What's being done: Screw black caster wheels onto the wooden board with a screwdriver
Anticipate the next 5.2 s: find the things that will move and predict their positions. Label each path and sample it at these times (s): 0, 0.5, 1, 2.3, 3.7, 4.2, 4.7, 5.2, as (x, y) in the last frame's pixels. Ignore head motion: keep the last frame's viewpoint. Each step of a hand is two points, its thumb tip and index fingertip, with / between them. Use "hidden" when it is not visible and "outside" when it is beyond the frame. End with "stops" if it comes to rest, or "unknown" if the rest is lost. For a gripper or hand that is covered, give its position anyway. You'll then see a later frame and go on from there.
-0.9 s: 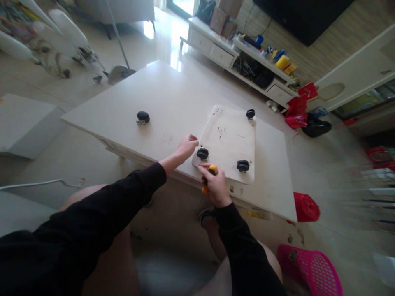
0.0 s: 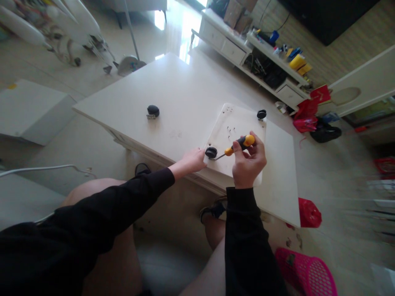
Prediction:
yellow and black screwdriver: (237, 146) (228, 145) (223, 145) (220, 140) (222, 141) stops
left hand: (205, 166)/(207, 158) (205, 162)/(211, 151) (204, 159)/(213, 150) (216, 153)/(215, 153) (215, 153)/(216, 152) (216, 153)/(218, 152) stops
right hand: (234, 141)/(249, 132) (222, 143)/(235, 134) (219, 143)/(231, 130) (216, 142)/(231, 131) (217, 144)/(231, 133) (217, 144)/(231, 132) (217, 145)/(229, 132) (218, 143)/(235, 133)

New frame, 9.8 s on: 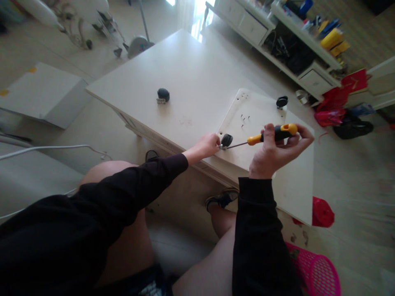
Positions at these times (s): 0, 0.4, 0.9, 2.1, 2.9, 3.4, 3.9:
yellow and black screwdriver: (265, 136) (265, 138) (264, 139) (263, 140) (275, 135) (276, 135) (263, 131)
left hand: (216, 147)/(220, 148) (217, 147)/(220, 148) (219, 149)/(220, 148) (218, 147)/(220, 148) (182, 112)/(178, 108) (215, 144)/(216, 142) (215, 146)/(222, 136)
right hand: (268, 126)/(292, 128) (268, 127)/(291, 128) (267, 128)/(290, 129) (265, 127)/(285, 128) (274, 122)/(292, 125) (275, 124)/(289, 122) (262, 123)/(270, 122)

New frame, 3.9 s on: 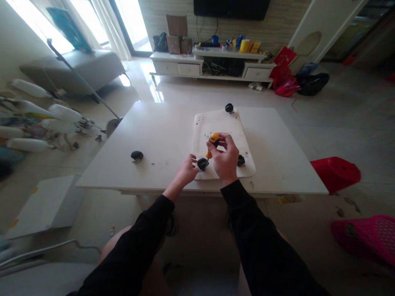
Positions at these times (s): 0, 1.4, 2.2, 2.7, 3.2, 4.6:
yellow and black screwdriver: (212, 146) (204, 150) (206, 149) (205, 149) (204, 152) (202, 151)
left hand: (196, 170)/(197, 160) (203, 165)/(205, 161) (203, 163)/(205, 162) (203, 164)/(206, 157) unknown
right hand: (207, 141)/(214, 136) (196, 149)/(205, 144) (199, 150)/(206, 145) (202, 152)/(205, 142) (193, 152)/(202, 143) (199, 154)/(204, 139)

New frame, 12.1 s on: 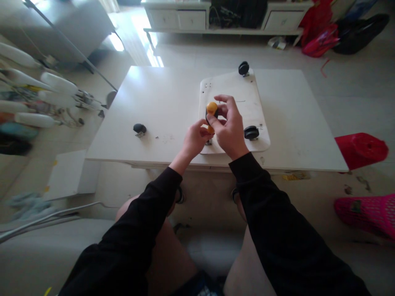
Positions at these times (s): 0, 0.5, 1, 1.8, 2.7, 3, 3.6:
yellow and black screwdriver: (211, 118) (211, 120) (214, 121) (232, 112) stops
left hand: (212, 136)/(212, 127) (213, 138)/(212, 131) (215, 139)/(214, 129) (208, 144)/(212, 144) stops
right hand: (207, 117)/(211, 100) (202, 120)/(211, 104) (202, 121)/(211, 104) (228, 99)/(240, 84) (231, 91)/(247, 80) (232, 91)/(246, 81) (228, 93)/(240, 88)

